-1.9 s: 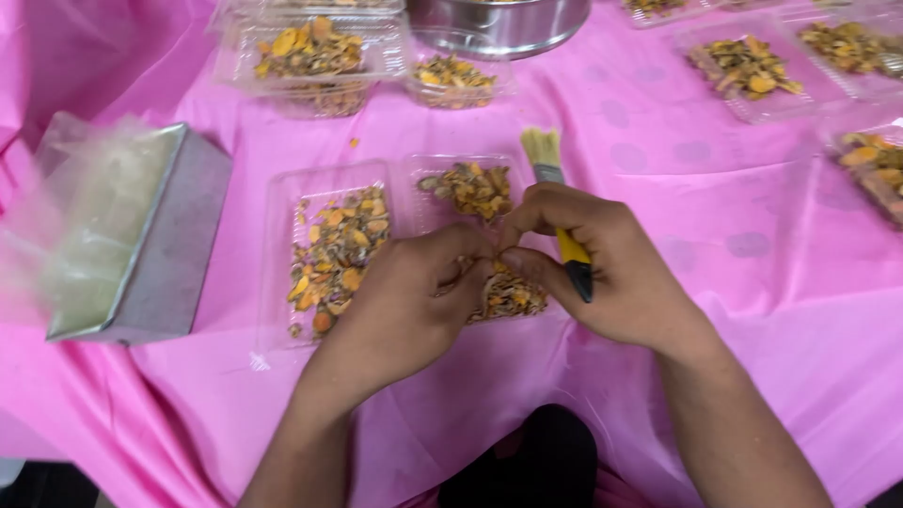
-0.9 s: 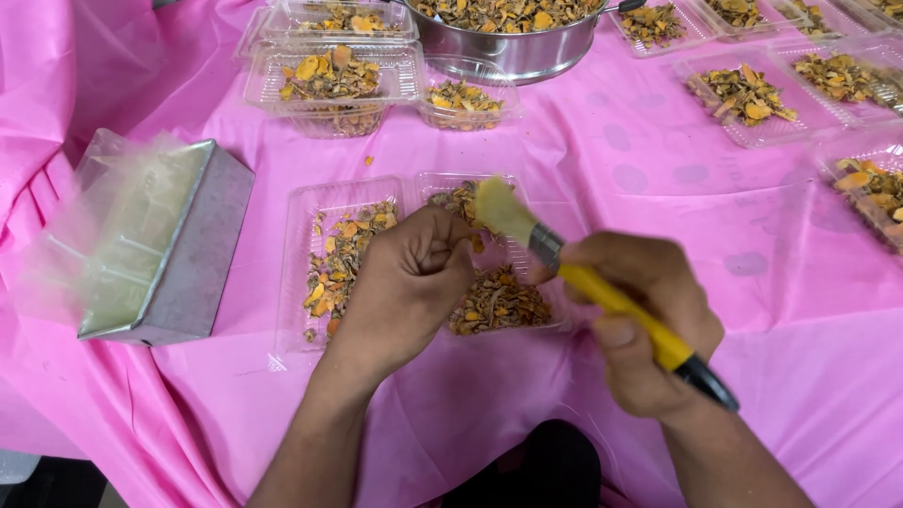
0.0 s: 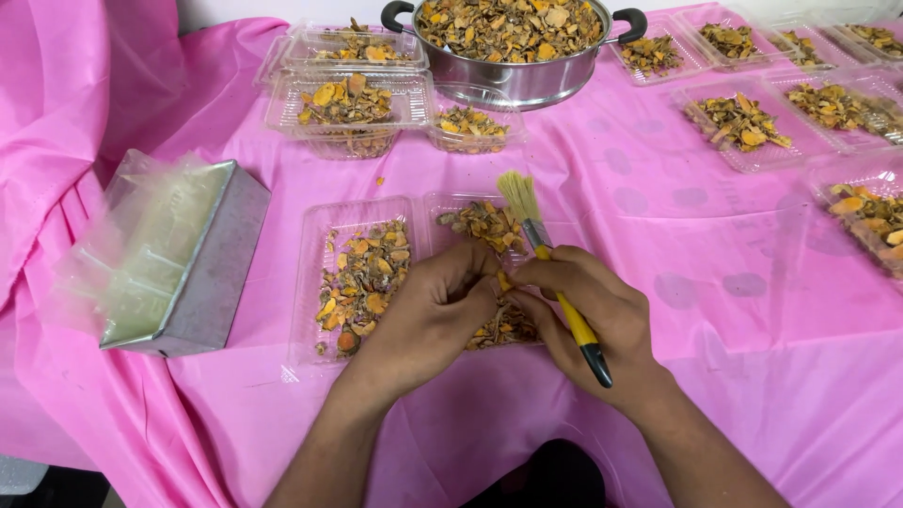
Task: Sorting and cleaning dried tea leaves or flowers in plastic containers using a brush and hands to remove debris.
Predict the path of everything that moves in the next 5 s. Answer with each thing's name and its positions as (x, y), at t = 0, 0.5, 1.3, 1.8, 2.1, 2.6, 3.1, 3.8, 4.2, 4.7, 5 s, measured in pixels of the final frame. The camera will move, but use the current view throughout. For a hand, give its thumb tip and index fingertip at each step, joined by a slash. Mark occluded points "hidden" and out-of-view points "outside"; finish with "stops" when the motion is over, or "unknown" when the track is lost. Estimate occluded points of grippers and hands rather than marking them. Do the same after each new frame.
yellow-handled paintbrush: (555, 277) (572, 282) (604, 297) (588, 342) (583, 257) (504, 165) (385, 468) (547, 239) (540, 249) (511, 272) (509, 271)
small dried orange slice: (504, 281) (524, 300) (503, 286) (472, 256) (482, 251) (475, 200) hidden hidden hidden hidden hidden
left hand: (489, 290)/(494, 301) (515, 310)/(521, 322) (497, 301)/(485, 318) (463, 272)/(463, 279) (475, 268)/(488, 271) (432, 239)/(443, 236) (434, 263)/(442, 264) (439, 285)/(442, 306) (448, 284)/(448, 288) stops
right hand: (518, 292)/(517, 276) (532, 298)/(532, 292) (580, 290)/(561, 262) (572, 333)/(539, 308) (562, 286)/(542, 257) (478, 186)/(478, 186) (523, 271)/(491, 262) (524, 293)/(508, 291) (529, 300)/(504, 290) (489, 326)/(470, 324) (481, 331)/(472, 328)

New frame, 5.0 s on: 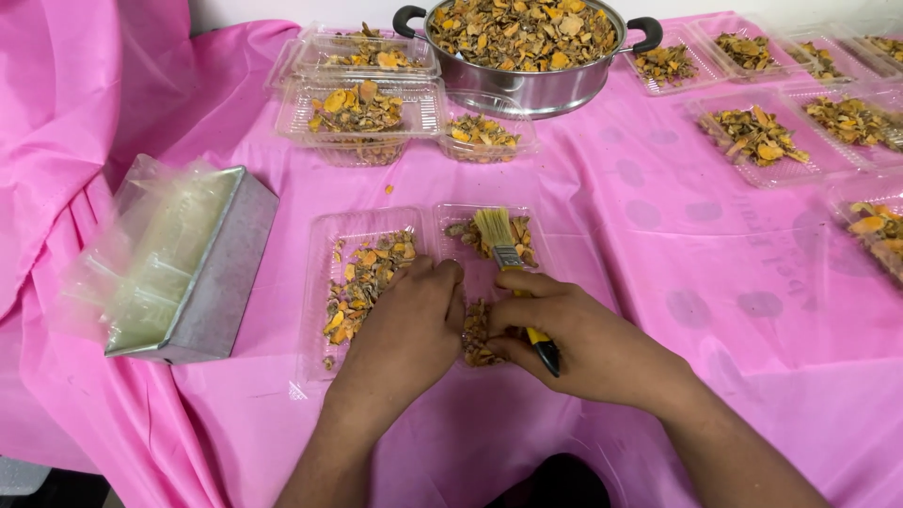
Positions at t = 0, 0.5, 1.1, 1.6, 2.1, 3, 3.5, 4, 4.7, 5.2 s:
yellow-handled paintbrush: (519, 289) (527, 301) (550, 281) (571, 281) (587, 287) (587, 369) (539, 294) (571, 327) (579, 360) (517, 265)
small dried brown slice: hidden hidden (508, 316) (518, 309) (495, 301) (464, 270) (509, 304) (524, 313) (461, 267) (488, 275)
left hand: (454, 296)/(458, 303) (457, 298)/(456, 309) (480, 282)/(503, 279) (513, 304)/(531, 306) (482, 318)/(484, 323) (454, 281)/(456, 287) (486, 305)/(480, 321) (517, 314)/(529, 322) (461, 271)/(467, 281) (487, 279)/(478, 294)
right hand: (490, 350)/(480, 347) (490, 362)/(485, 358) (513, 330)/(510, 324) (528, 313)/(531, 310) (569, 303)/(531, 265) (607, 404)/(559, 338) (517, 320)/(516, 295) (523, 326)/(525, 335) (581, 371)/(548, 331) (501, 280)/(487, 273)

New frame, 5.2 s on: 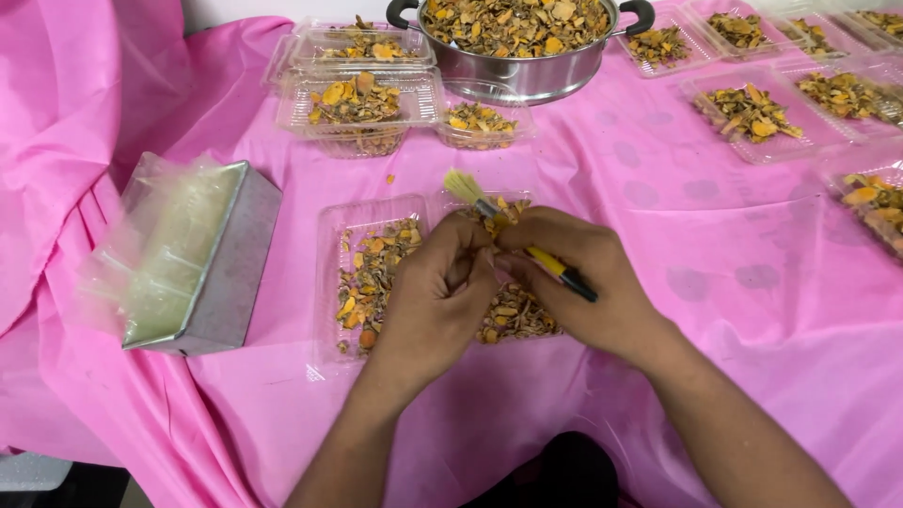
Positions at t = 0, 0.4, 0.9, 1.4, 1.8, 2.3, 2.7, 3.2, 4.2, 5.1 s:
yellow-handled paintbrush: (522, 243) (522, 178) (551, 247) (595, 234) (584, 253) (642, 310) (598, 346) (585, 273) (629, 345) (529, 184)
small dried orange-brown slice: hidden hidden hidden (527, 265) (522, 269) (492, 251) (482, 244) (530, 282) (500, 252) (487, 214)
left hand: (493, 259)/(485, 274) (444, 249)/(453, 240) (447, 248)/(455, 256) (486, 267)/(507, 272) (513, 275)/(517, 286) (483, 260)/(490, 272) (481, 256)/(486, 266) (520, 284)/(527, 293) (493, 263)/(490, 286) (473, 251)/(485, 253)
right hand: (507, 258)/(493, 251) (505, 191)/(498, 195) (517, 312)/(514, 311) (535, 266)/(533, 259) (532, 271)/(529, 263) (670, 326)/(645, 271) (600, 350)/(561, 329) (549, 283)/(544, 275) (612, 339)/(584, 309) (491, 215)/(491, 207)

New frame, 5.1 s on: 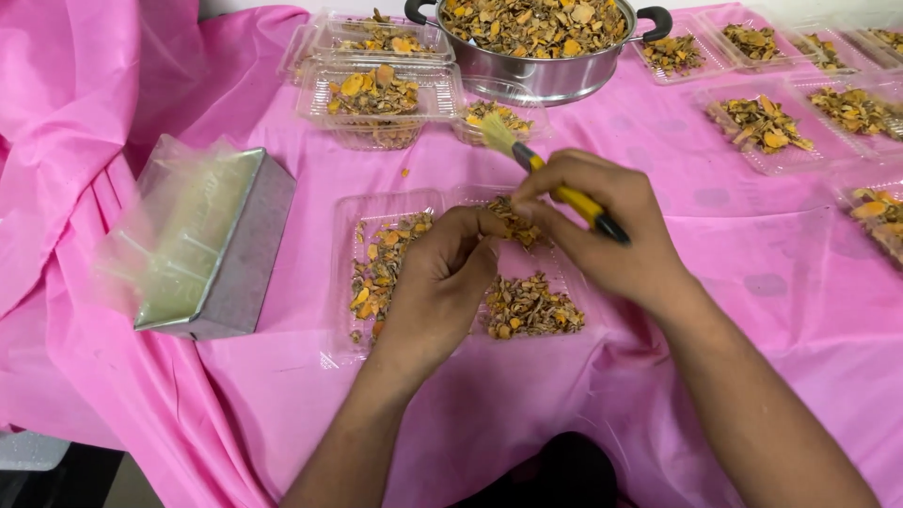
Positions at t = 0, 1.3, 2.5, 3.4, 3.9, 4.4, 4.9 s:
yellow-handled paintbrush: (555, 181) (607, 234) (627, 254) (612, 265) (625, 349) (623, 282) (601, 267)
small dried orange slice: hidden hidden hidden (564, 287) (513, 255) (511, 254) (557, 288)
left hand: (493, 245)/(506, 247) (490, 271)/(486, 273) (490, 265)/(478, 292) (556, 304)/(546, 318) (517, 277)/(498, 285) (501, 276)/(502, 282) (547, 284)/(542, 307)
right hand: (515, 209)/(515, 202) (585, 237)/(579, 226) (588, 326)/(575, 313) (570, 295)/(568, 293) (635, 375)/(591, 335) (609, 319)/(591, 292) (574, 293)/(571, 280)

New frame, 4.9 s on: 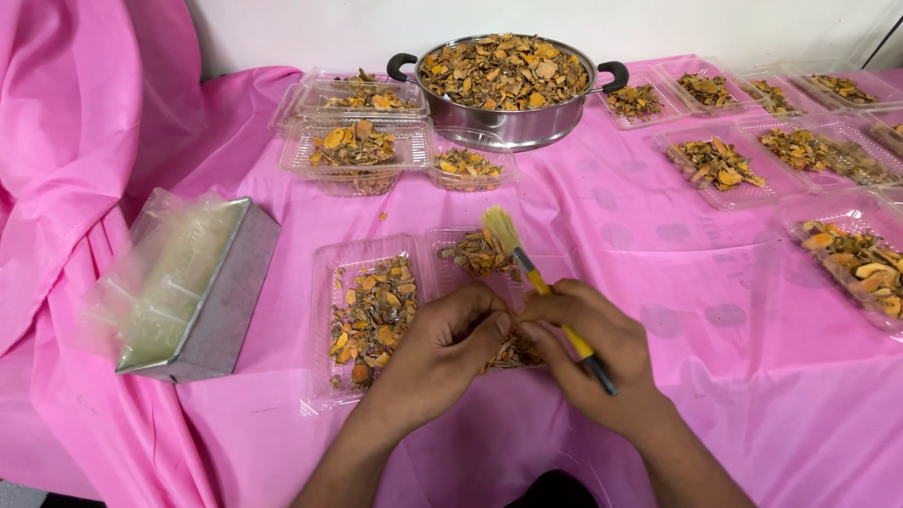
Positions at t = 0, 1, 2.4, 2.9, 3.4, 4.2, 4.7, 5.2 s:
yellow-handled paintbrush: (550, 302) (581, 363) (568, 274) (549, 300) (534, 302) (562, 298) (615, 336) (580, 345)
small dried orange slice: (514, 322) (474, 290) hidden hidden hidden hidden hidden hidden
thin curved dried sliver: hidden hidden hidden hidden hidden (520, 325) (494, 308) (466, 282)
left hand: (507, 319)/(502, 340) (474, 303)/(475, 318) (447, 302)/(452, 310) (464, 306)/(451, 327) (463, 299)/(451, 326) (499, 335)/(504, 335) (473, 321)/(507, 298) (464, 295)/(444, 320)
right hand: (527, 326)/(524, 315) (579, 366)/(550, 334) (598, 315)/(526, 304) (531, 331)/(508, 338) (514, 337)/(507, 347) (531, 327)/(526, 328) (648, 369)/(588, 312) (575, 349)/(549, 326)

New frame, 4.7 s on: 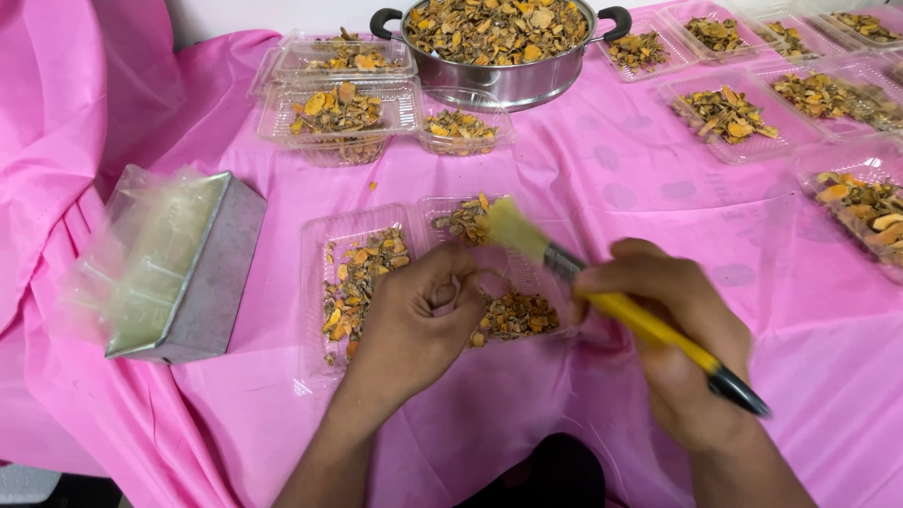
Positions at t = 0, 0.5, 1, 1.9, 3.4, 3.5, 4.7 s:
yellow-handled paintbrush: (621, 306) (582, 316) (591, 321) (553, 287) (640, 277) (691, 311) (524, 155)
thin curved dried sliver: (491, 279) (460, 252) (455, 253) (511, 293) (469, 248) (467, 248) (473, 200)
left hand: (469, 294)/(505, 268) (459, 267)/(438, 294) (439, 281)/(429, 295) (498, 297)/(511, 297) (448, 255)/(446, 280) (451, 249)/(459, 268) (450, 261)/(462, 268)
right hand: (657, 343)/(591, 281) (577, 320)/(549, 297) (605, 349)/(578, 297) (530, 299)/(523, 289) (639, 275)/(613, 253) (633, 301)/(606, 275) (481, 194)/(472, 190)

